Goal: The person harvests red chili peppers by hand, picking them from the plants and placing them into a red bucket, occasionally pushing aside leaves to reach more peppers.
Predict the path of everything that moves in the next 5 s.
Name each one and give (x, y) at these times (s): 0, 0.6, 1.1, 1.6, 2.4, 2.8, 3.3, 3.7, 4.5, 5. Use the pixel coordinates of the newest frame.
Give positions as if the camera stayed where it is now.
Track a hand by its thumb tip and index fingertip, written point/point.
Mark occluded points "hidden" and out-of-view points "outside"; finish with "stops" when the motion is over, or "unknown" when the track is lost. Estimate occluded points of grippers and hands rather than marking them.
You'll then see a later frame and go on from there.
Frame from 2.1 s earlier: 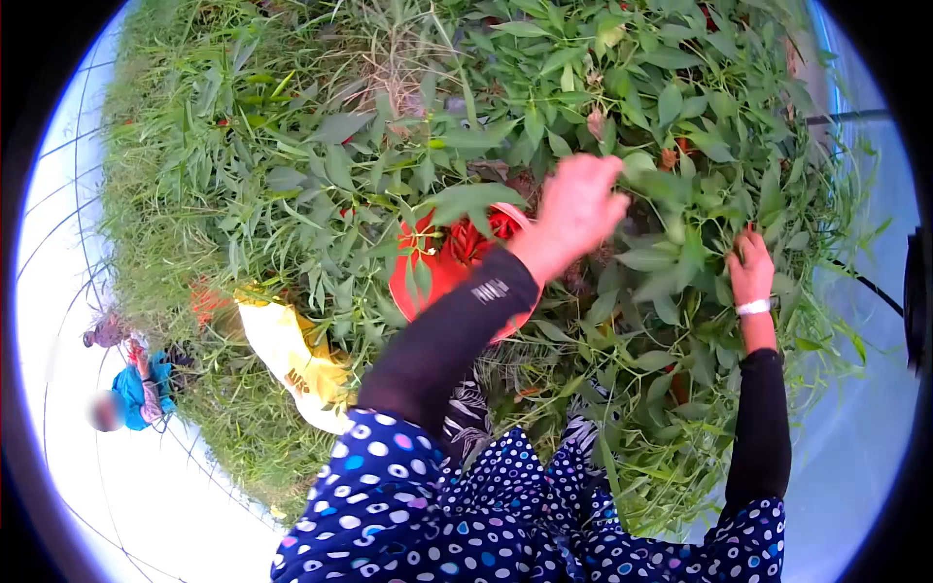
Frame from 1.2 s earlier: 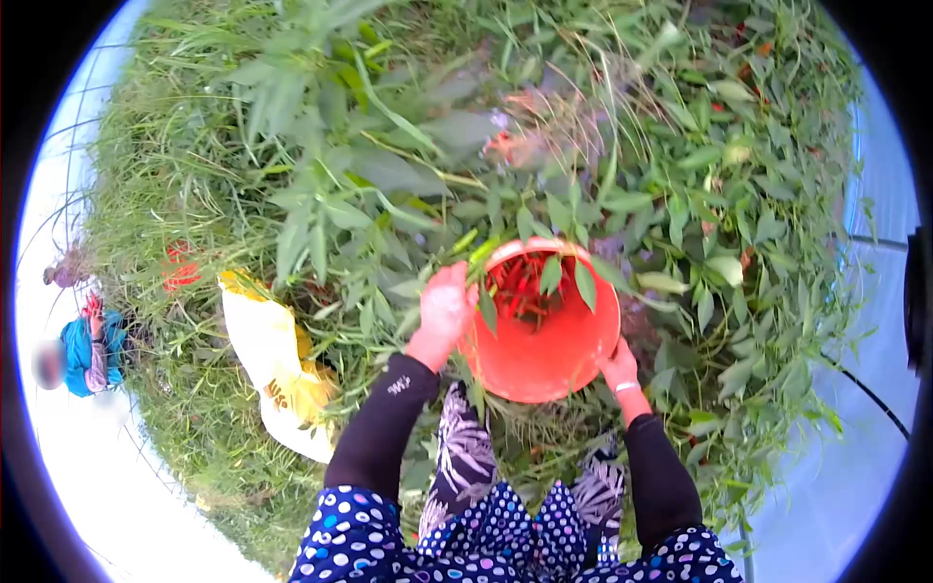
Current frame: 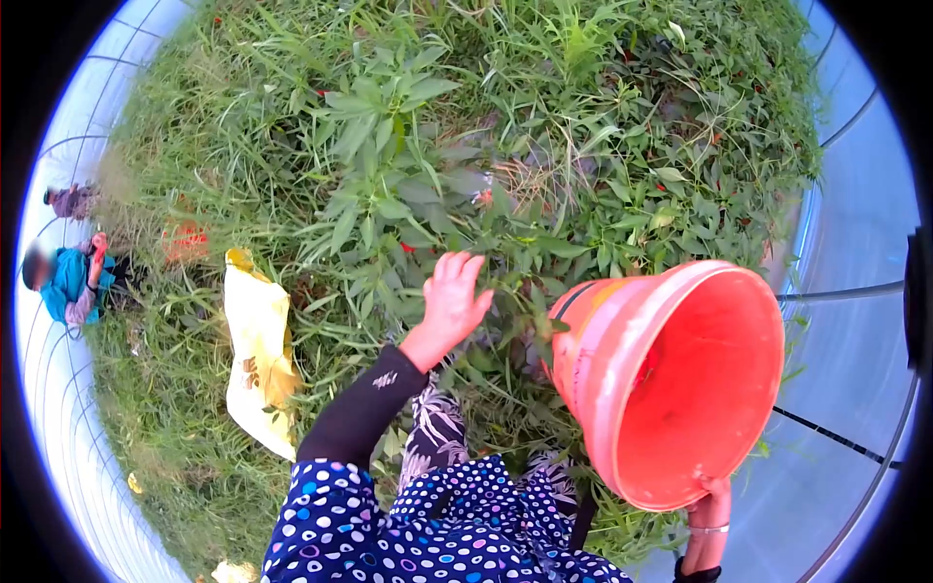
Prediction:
red plastic bucket: (671, 379) (513, 67) (418, 131) (436, 130) stops
red chili pepper: hidden hidden hidden hidden (412, 206) (392, 191) (450, 181) (508, 206) hidden hidden
tall pepper plant with green chilies: (386, 146) (334, 167) (338, 200) (340, 213) (332, 219) (339, 224) (350, 251) (388, 230) (392, 244) (436, 167)
left hand: (486, 295)/(480, 259) (386, 208)/(381, 199) (377, 240)/(365, 240) (371, 247)/(360, 244) (360, 238)/(368, 243) (359, 231)/(371, 236) (343, 265)/(358, 257) (363, 258)/(364, 251) (384, 301)/(396, 294) (447, 215)/(445, 201)
right hand: (704, 475)/(702, 455) (547, 107)/(557, 100) (429, 144)/(435, 147) (411, 218)/(405, 208) (382, 230)/(382, 228) (378, 219)/(377, 219) (455, 142)/(451, 146) (529, 168)/(519, 173) (472, 354)/(462, 344) (445, 177)/(435, 161)

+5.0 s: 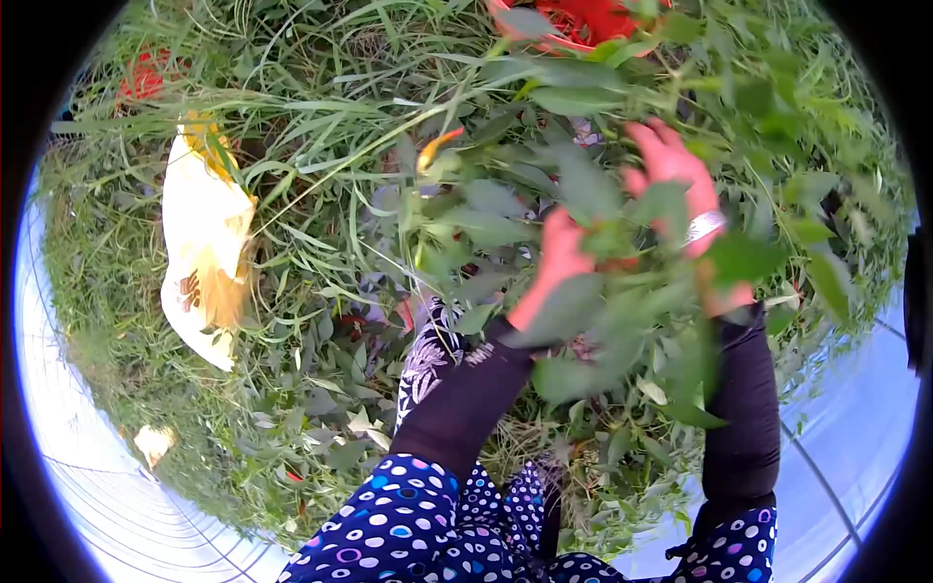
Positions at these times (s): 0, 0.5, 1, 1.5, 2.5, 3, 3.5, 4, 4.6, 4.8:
bunch of red chili peppers: hidden hidden hidden hidden (421, 223) (437, 242) (470, 216) (465, 380) (459, 222) (495, 243)
tall pepper plant with green chilies: (685, 189) (750, 221) (720, 201) (704, 199) (638, 162) (625, 134) (646, 118) stops
leafy pepper branch with ripening chilies: hidden hidden hidden hidden hidden hidden (405, 243) (416, 343) (448, 360) (426, 351)
left hand: (600, 224)/(603, 193) (652, 314)/(656, 255) (676, 306)/(657, 247) (634, 332)/(640, 295) (527, 284)/(548, 265) (537, 290)/(537, 279) (443, 246)/(465, 230) (496, 275)/(527, 292) (566, 305)/(565, 318) (521, 269)/(531, 281)
right hand: (636, 166)/(631, 125) (708, 265)/(714, 227) (706, 359)/(690, 322) (506, 223)/(500, 210) (431, 236)/(435, 228) (465, 268)/(454, 244) (451, 257)/(437, 244) (487, 391)/(466, 376) (428, 224)/(442, 226) (462, 241)/(475, 234)

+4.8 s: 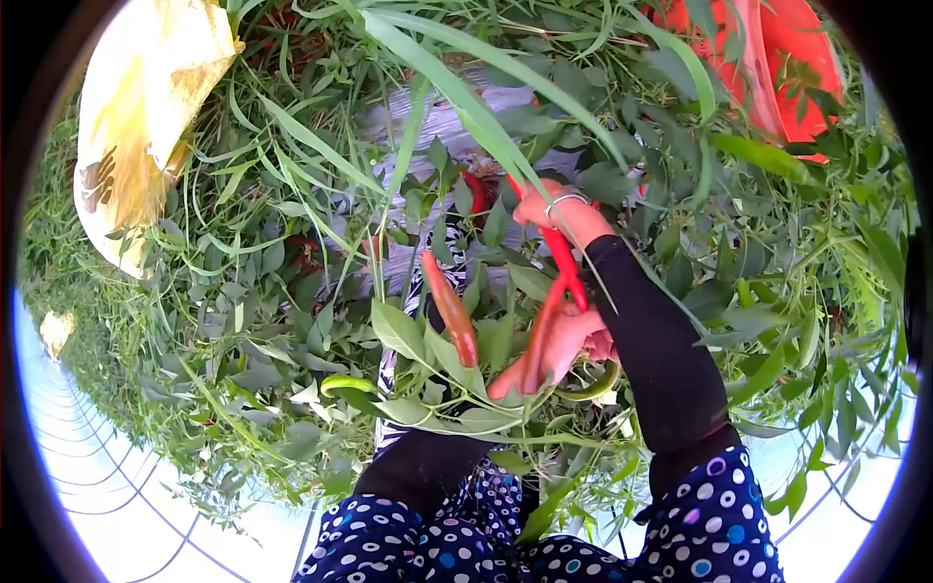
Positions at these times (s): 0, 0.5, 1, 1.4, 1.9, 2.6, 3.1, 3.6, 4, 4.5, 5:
bunch of red chili peppers: (554, 240) (598, 231) (575, 252) (635, 217) (594, 194) (566, 177) (577, 183) (631, 118) (843, 78) hidden hidden
leafy pepper branch with ripening chilies: (452, 372) (442, 358) (431, 296) (443, 291) (456, 292) (471, 289) (490, 296) (455, 257) (466, 242) (472, 237) (477, 224)
left hand: (620, 327)/(620, 342) (573, 305)/(574, 284) (476, 224)/(512, 202) (494, 220)/(529, 218) (533, 237)/(564, 232) (539, 239)/(549, 284) (564, 247)/(567, 298) (475, 220)/(503, 209) (468, 230)/(490, 220) (489, 213)/(501, 197) (497, 204)/(522, 190)
right hand: (516, 220)/(529, 214) (582, 215)/(572, 199) (577, 265)/(564, 248) (626, 204)/(614, 182) (578, 206)/(568, 174) (578, 195)/(551, 176) (609, 203)/(587, 193) (602, 117)/(587, 115) (851, 89)/(825, 75) (650, 149)/(664, 138) (647, 165)/(645, 148)

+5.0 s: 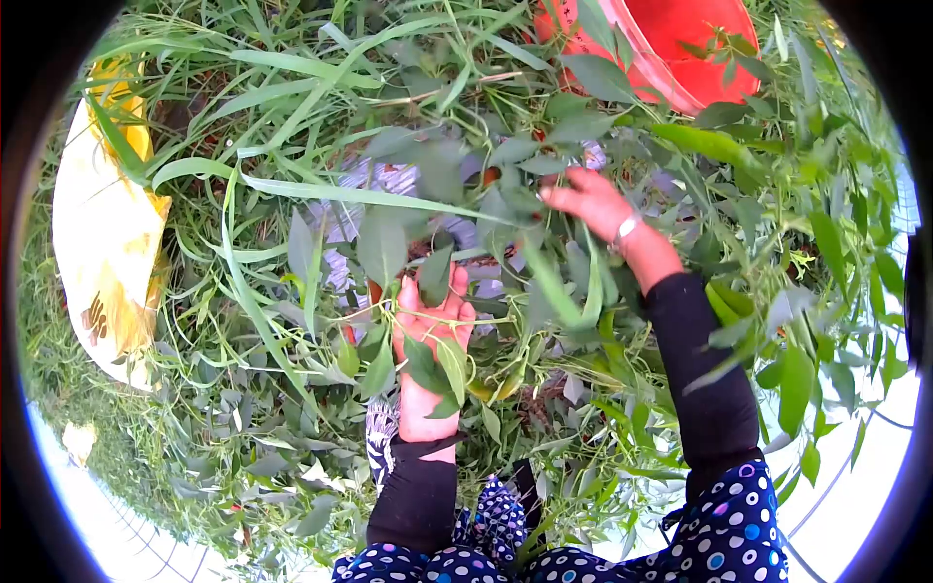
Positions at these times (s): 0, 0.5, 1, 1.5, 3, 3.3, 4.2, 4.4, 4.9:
bunch of red chili peppers: hidden (491, 238) (491, 238) (491, 238) (452, 255) (449, 260) (455, 206) (455, 159) (561, 150)
leafy pepper branch with ripening chilies: (394, 309) (414, 310) (421, 310) (419, 316) (404, 322) (398, 320) (404, 302) (410, 300) (404, 278)
left hand: (405, 286)/(427, 265) (451, 276)/(468, 266) (443, 288)/(468, 277) (442, 171)/(473, 155) (455, 281)/(483, 264) (455, 278)/(482, 255) (488, 291)/(482, 276) (466, 291)/(478, 274) (455, 275)/(475, 263)
right hand: (543, 197)/(545, 176) (539, 337)/(527, 301) (590, 282)/(571, 227) (564, 264)/(569, 256) (505, 272)/(492, 260) (499, 290)/(499, 266) (449, 225)/(450, 219) (457, 185)/(458, 178) (548, 157)/(547, 160)

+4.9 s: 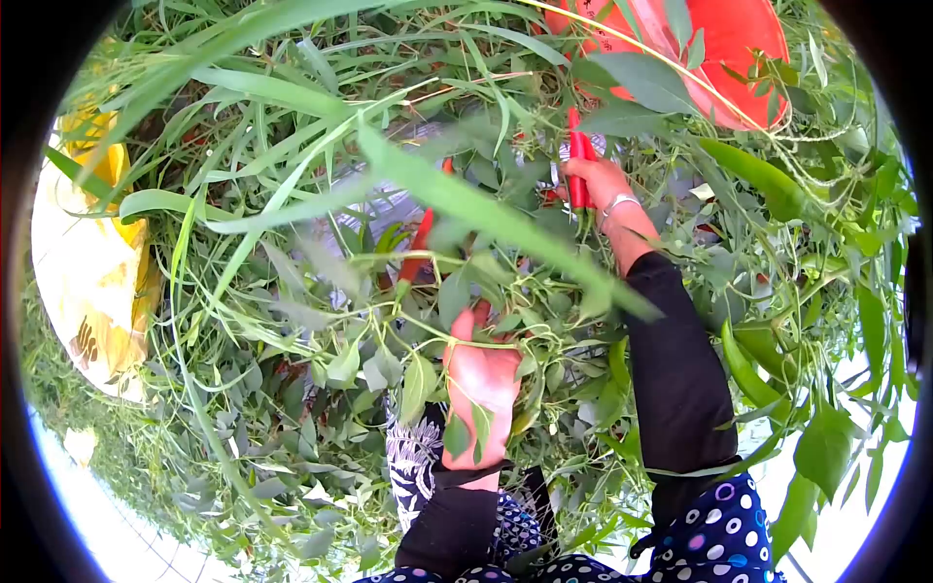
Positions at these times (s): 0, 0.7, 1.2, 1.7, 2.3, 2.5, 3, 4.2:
bunch of red chili peppers: (579, 157) (591, 190) (622, 250) (577, 369) (643, 224) (495, 179) (475, 164) hidden
leafy pepper branch with red chilies: hidden (513, 223) (513, 223) (529, 270) (459, 303) (468, 312) (440, 294) (466, 307)
left hand: (462, 304)/(485, 288) (403, 416)/(448, 291) (487, 299)/(487, 269) (526, 313)/(506, 266) (476, 321)/(484, 286) (500, 339)/(519, 293) (435, 304)/(457, 288) (418, 313)/(446, 327)
right hand: (565, 167)/(564, 168) (578, 203)/(572, 202) (596, 284)/(597, 281) (579, 380)/(572, 339) (609, 243)/(599, 219) (473, 231)/(465, 193) (444, 204)/(457, 185) (534, 241)/(544, 232)

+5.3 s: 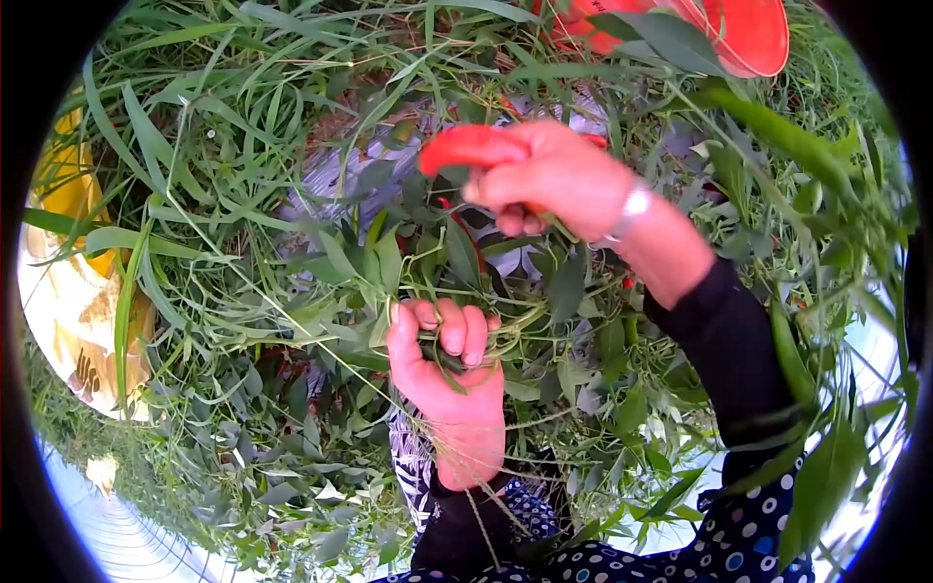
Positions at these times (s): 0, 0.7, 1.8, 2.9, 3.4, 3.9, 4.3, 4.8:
bunch of red chili peppers: (475, 147) (476, 221) (499, 68) (447, 185) (471, 355) (555, 201) (463, 199) (424, 157)
leafy pepper branch with red chilies: (430, 299) (411, 290) (400, 216) (382, 233) (400, 284) (403, 312) (403, 300) (415, 288)
left hand: (394, 310)/(427, 325) (386, 309)/(413, 305) (325, 317)/(335, 283) (339, 283)/(341, 259) (409, 287)/(375, 261) (386, 296)/(377, 280) (407, 300)/(408, 280) (426, 284)/(416, 262)
right hand: (473, 194)/(466, 195) (481, 261)/(478, 246) (481, 90)/(482, 101) (451, 229)/(448, 197) (468, 351)/(478, 320) (527, 265)/(508, 186) (447, 268)/(414, 177) (405, 217)/(406, 160)

